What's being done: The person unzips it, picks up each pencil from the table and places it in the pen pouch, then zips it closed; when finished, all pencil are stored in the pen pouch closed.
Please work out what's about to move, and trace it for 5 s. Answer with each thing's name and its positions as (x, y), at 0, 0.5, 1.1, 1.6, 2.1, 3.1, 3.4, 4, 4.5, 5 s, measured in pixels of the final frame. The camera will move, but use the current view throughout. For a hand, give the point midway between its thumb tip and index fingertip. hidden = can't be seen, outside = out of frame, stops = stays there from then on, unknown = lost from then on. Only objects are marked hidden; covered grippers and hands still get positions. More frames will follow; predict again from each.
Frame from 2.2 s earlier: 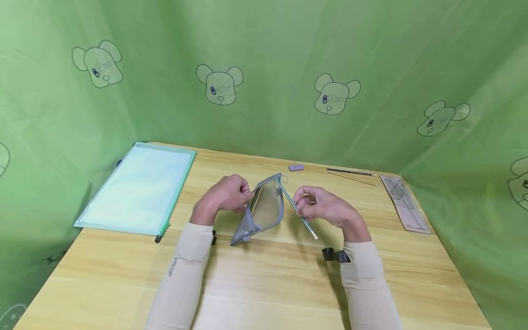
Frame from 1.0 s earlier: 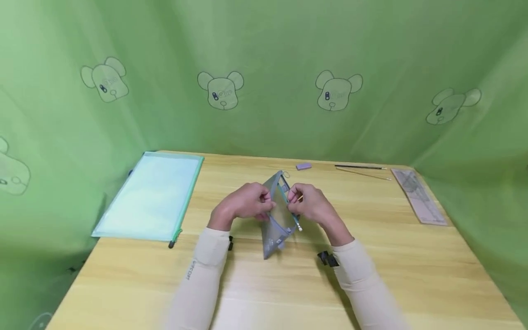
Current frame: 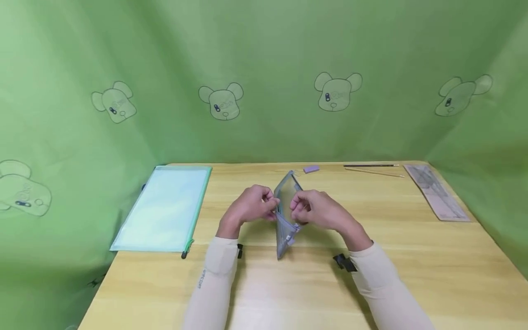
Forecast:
yellow pencil: (375, 172) (375, 172) (375, 172) (371, 173) (364, 190) (354, 196) (354, 196) (346, 198) (332, 199) (322, 190)
right hand: (306, 212) (335, 187) (383, 171) (382, 175) (379, 191) (367, 195) (366, 195) (359, 199) (345, 203) (340, 195)

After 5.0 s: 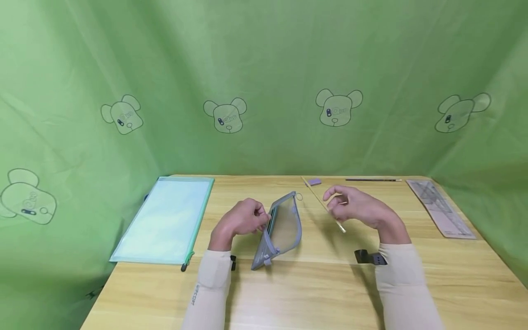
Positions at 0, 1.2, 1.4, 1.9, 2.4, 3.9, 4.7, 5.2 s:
gray mesh pen pouch: (280, 230) (288, 233) (288, 231) (285, 228) (285, 228) (299, 239) (312, 215) (312, 216)
yellow pencil: (323, 204) (301, 218) (297, 218) (291, 215) hidden hidden hidden hidden
left hand: (280, 221) (289, 226) (290, 224) (286, 220) (285, 221) (282, 209) (295, 215) (296, 218)
right hand: (342, 209) (317, 220) (313, 218) (304, 214) (311, 218) (321, 213) (300, 203) (298, 204)

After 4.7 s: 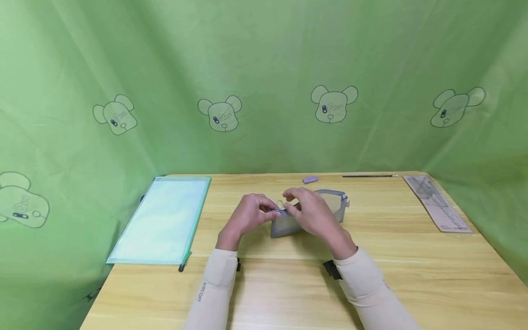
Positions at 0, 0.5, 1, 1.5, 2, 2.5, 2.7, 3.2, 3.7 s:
gray mesh pen pouch: (309, 213) (310, 213) (311, 214) (308, 214) (307, 215) (308, 215) (301, 217) (293, 219) (294, 221)
left hand: (292, 213) (293, 216) (293, 217) (290, 214) (287, 215) (287, 215) (282, 214) (270, 212) (268, 213)
right hand: (297, 200) (295, 201) (294, 207) (292, 208) (295, 207) (298, 208) (305, 206) (338, 203) (354, 202)

